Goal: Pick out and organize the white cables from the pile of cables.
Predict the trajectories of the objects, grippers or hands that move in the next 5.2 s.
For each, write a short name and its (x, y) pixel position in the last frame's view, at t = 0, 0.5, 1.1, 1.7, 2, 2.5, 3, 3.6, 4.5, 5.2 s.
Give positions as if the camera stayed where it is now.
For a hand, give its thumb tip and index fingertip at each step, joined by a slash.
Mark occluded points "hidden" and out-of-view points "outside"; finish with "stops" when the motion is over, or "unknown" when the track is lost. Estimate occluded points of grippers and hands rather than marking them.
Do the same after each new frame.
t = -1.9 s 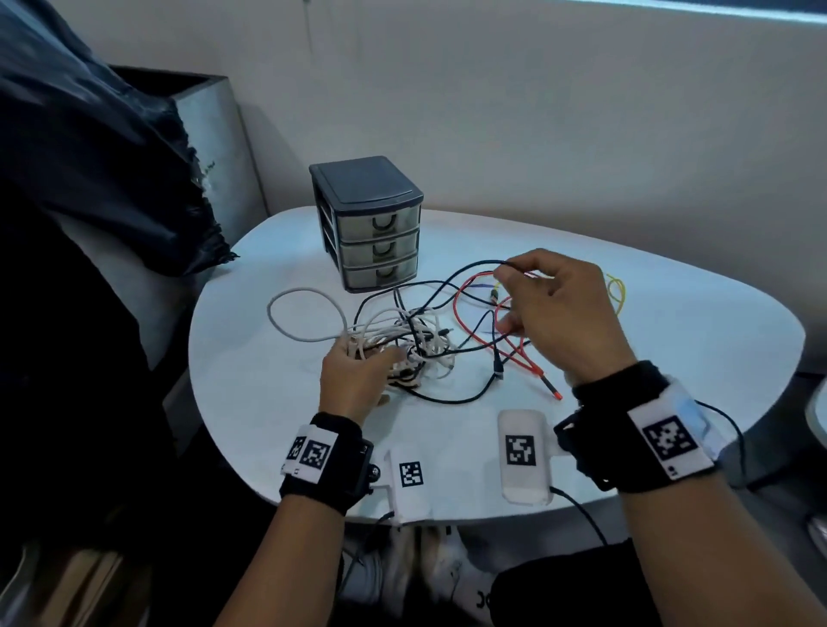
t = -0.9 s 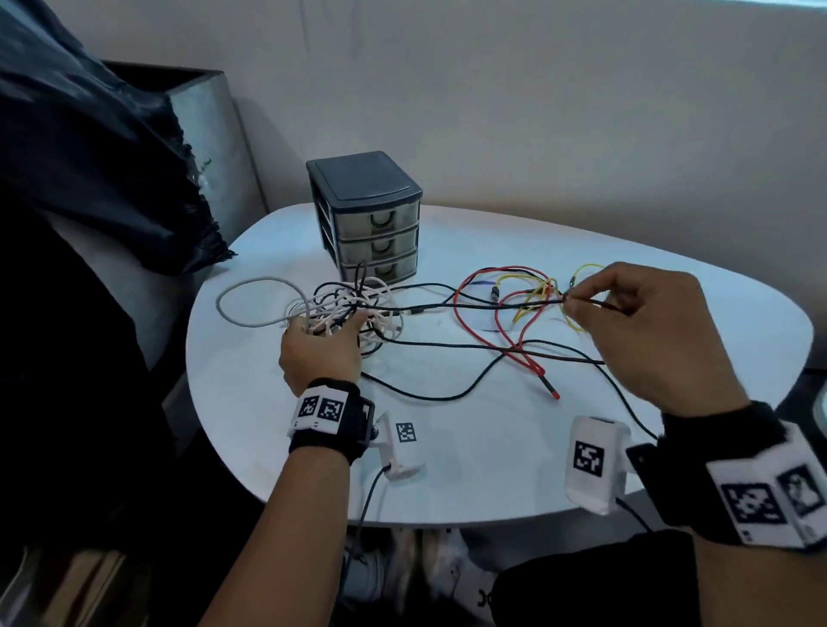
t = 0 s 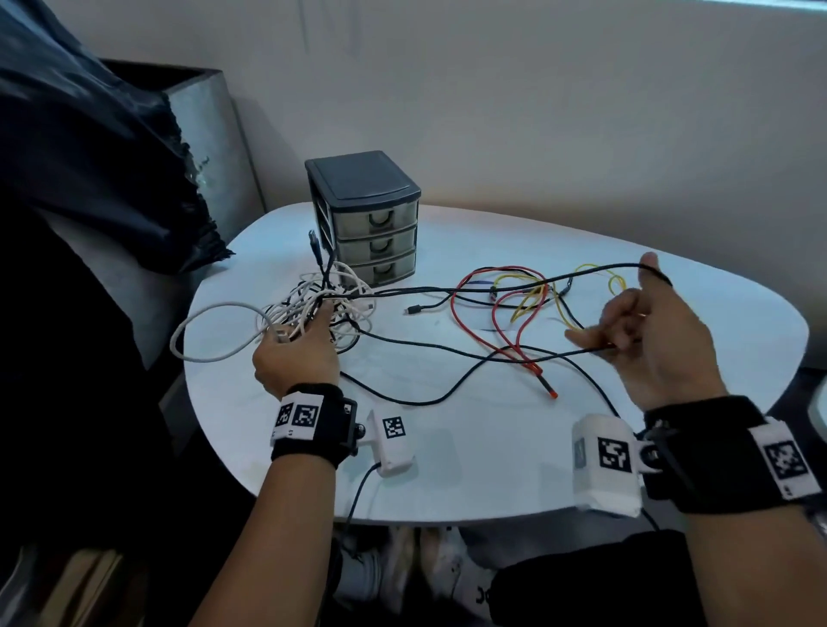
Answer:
tangled bundle of white cables: (318, 310) (340, 322) (344, 324) (324, 315) (331, 313) (367, 322) (365, 320) (349, 312) (366, 315) (358, 309)
thin black cable: (556, 278) (474, 402) (401, 394) (413, 384) (514, 285) (499, 302) (499, 302) (433, 309) (444, 321) (416, 312)
left hand: (324, 298)/(299, 332) (343, 310)/(320, 341) (364, 332)/(349, 353) (335, 311)/(317, 331) (344, 306)/(317, 340) (390, 320)/(376, 333) (384, 325)/(386, 343) (376, 316)/(346, 329) (393, 318)/(366, 327) (374, 309)/(337, 328)
right hand: (643, 254)/(615, 314) (521, 351)/(554, 353) (378, 357)/(402, 390) (401, 386)/(409, 403) (547, 283)/(543, 292) (394, 370)/(416, 353) (394, 340)/(401, 339) (470, 315)/(469, 319) (473, 340)/(479, 319) (427, 309)/(454, 339)

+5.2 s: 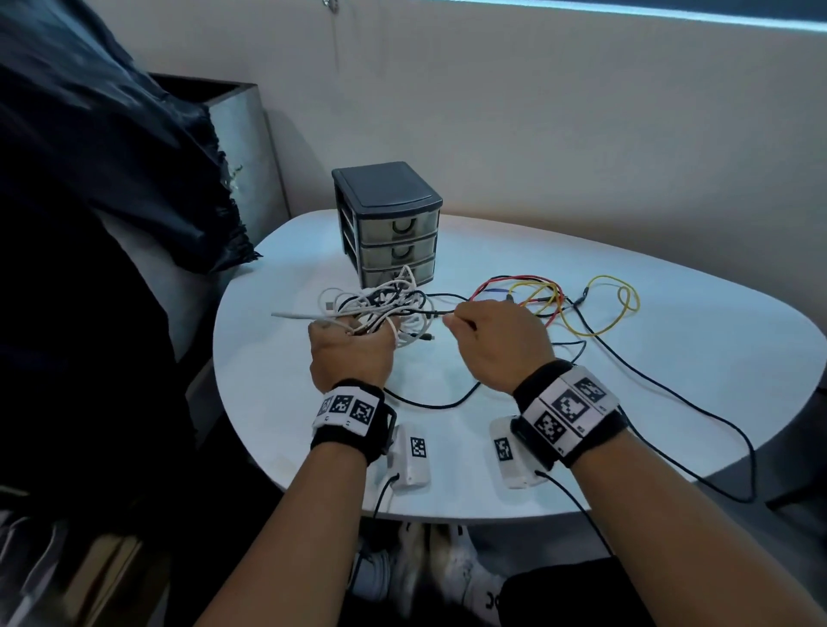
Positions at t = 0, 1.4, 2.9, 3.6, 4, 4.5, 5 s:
tangled bundle of white cables: (381, 310) (436, 349) (445, 338) (465, 321) (453, 324) (454, 322) (468, 320)
thin black cable: (439, 313) (481, 340) hidden hidden hidden hidden hidden
left hand: (397, 310)/(361, 328) (401, 377)/(409, 343) (405, 359)/(411, 354) (405, 340)/(402, 329) (463, 350)/(461, 359) (453, 355)/(457, 367) (391, 317)/(399, 324)
right hand: (449, 311)/(474, 341) (490, 348)/(480, 349) (479, 359)/(478, 356) (489, 337)/(491, 338) (473, 349)/(469, 348) (477, 334)/(475, 335) (497, 327)/(490, 329)

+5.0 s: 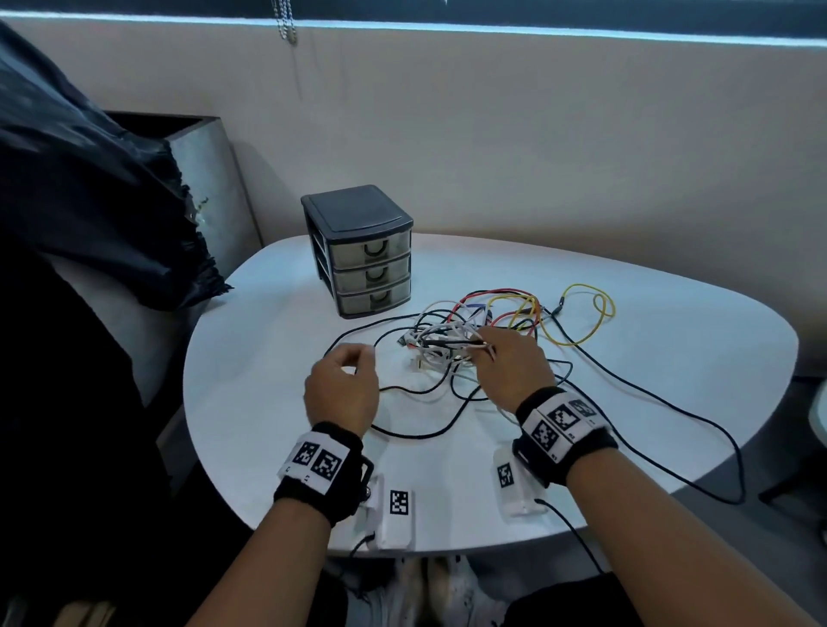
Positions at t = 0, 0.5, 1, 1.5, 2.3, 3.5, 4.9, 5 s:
tangled bundle of white cables: (446, 340) (452, 365) (456, 368) (444, 367) (447, 373) (459, 358) (487, 331) (495, 328)
thin black cable: hidden hidden hidden hidden hidden hidden (392, 331) (357, 339)
left hand: (365, 344)/(374, 350) (394, 367)/(403, 362) (403, 371)/(410, 372) (384, 369)/(393, 382) (371, 370)/(395, 364) (472, 389)/(465, 363) (355, 348)/(373, 340) (319, 357)/(334, 341)
right hand: (475, 345)/(469, 348) (502, 368)/(485, 373) (504, 375)/(490, 381) (500, 373)/(480, 370) (504, 375)/(484, 364) (489, 356)/(484, 368) (526, 314)/(515, 325) (538, 314)/(524, 314)

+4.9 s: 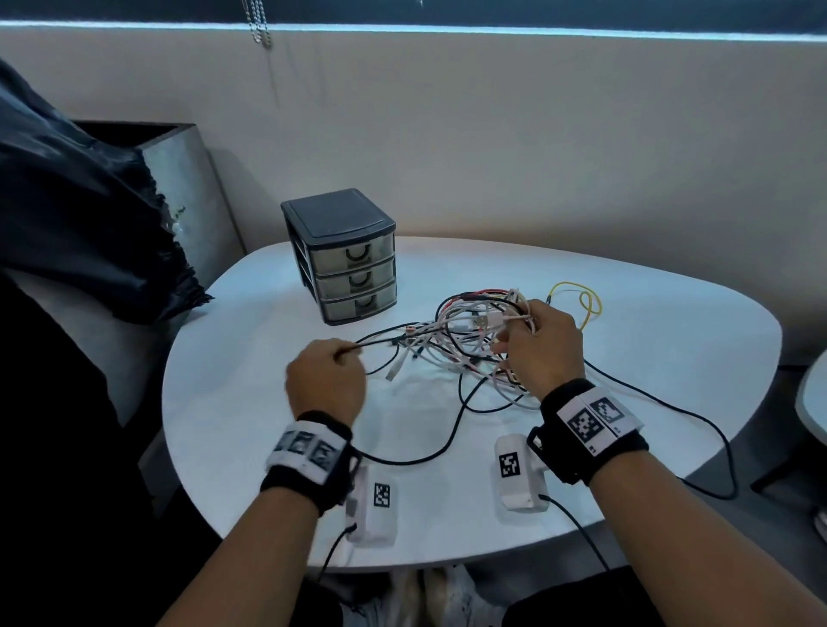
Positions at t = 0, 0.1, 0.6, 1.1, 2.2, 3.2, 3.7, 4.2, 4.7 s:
tangled bundle of white cables: (473, 332) (481, 328) (479, 326) (440, 351) (429, 359) (358, 338) (366, 335) (344, 336) (327, 333)
thin black cable: hidden hidden hidden hidden (479, 362) (490, 335) (449, 330) (612, 211) (581, 284)
thin black cable: (377, 336) (342, 346) (314, 327) (363, 348) (335, 379) (379, 330) (387, 327) (364, 338) (346, 323)
left hand: (339, 355)/(357, 346) (302, 365)/(318, 348) (286, 320)/(300, 344) (334, 347)/(337, 310) (420, 392)/(413, 343) (328, 356)/(336, 340) (333, 359)/(342, 338) (313, 365)/(319, 350) (304, 361)/(312, 344)
right hand: (512, 314)/(501, 325) (524, 313)/(510, 314) (521, 319)/(503, 312) (451, 386)/(445, 359) (472, 326)/(466, 334) (488, 326)/(490, 337) (453, 301)/(461, 324) (657, 203)/(641, 207) (584, 276)/(578, 282)

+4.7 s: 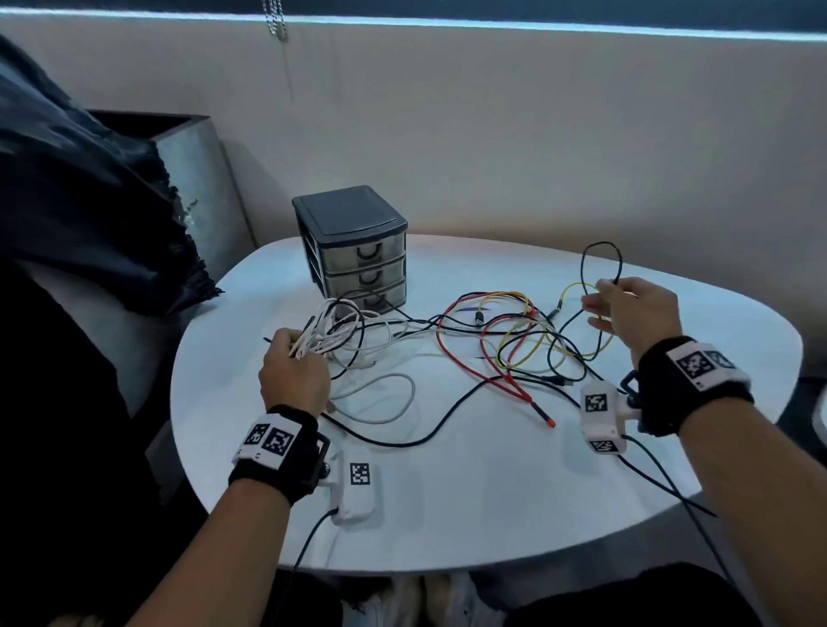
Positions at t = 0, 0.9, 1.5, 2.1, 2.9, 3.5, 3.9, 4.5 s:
tangled bundle of white cables: (336, 332) (339, 292) (370, 304) (370, 310) (345, 304) (355, 310) (376, 325) (374, 340)
thin black cable: (597, 291) (625, 409) stops
thin black cable: (355, 323) (365, 276) (401, 291) (400, 297) (369, 273) (376, 277) (412, 298) (413, 321)
left hand: (312, 360)/(320, 343) (326, 326)/(337, 300) (364, 339)/(369, 312) (357, 346)/(364, 316) (336, 328)/(344, 300) (334, 322)/(347, 304) (361, 330)/(387, 300) (357, 323)/(382, 318)
right hand: (600, 283)/(594, 288) (495, 334)/(510, 353) (523, 244)/(522, 245) (537, 262)/(532, 217) (486, 308)/(487, 292) (459, 317)/(457, 339) (452, 306)/(436, 290) (449, 329)/(452, 337)

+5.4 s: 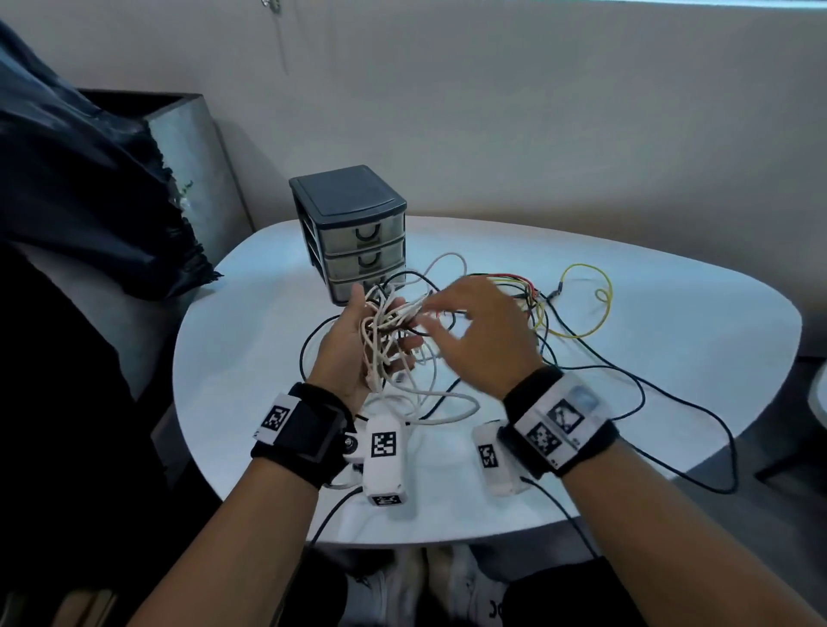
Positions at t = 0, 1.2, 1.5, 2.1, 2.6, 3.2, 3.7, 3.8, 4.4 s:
tangled bundle of white cables: (394, 330) (376, 327) (367, 320) (386, 324) (368, 327) (390, 320) (384, 321) (385, 321) (376, 329)
thin black cable: (420, 282) (455, 257) (511, 220) (402, 324) (461, 249) (429, 316) (399, 286) (398, 284) (423, 328)
left hand: (358, 283)/(406, 305) (403, 347)/(383, 316) (390, 341)/(374, 312) (395, 354)/(387, 309) (371, 366)/(355, 309) (383, 348)/(387, 327) (393, 332)/(380, 329) (389, 332)/(378, 325) (363, 296)/(369, 309)
right hand: (421, 314)/(423, 314) (477, 246)/(480, 270) (545, 197)/(544, 231) (401, 321)/(405, 314) (494, 236)/(487, 254) (451, 333)/(430, 305) (398, 347)/(406, 354) (397, 349)/(400, 354) (463, 276)/(470, 259)

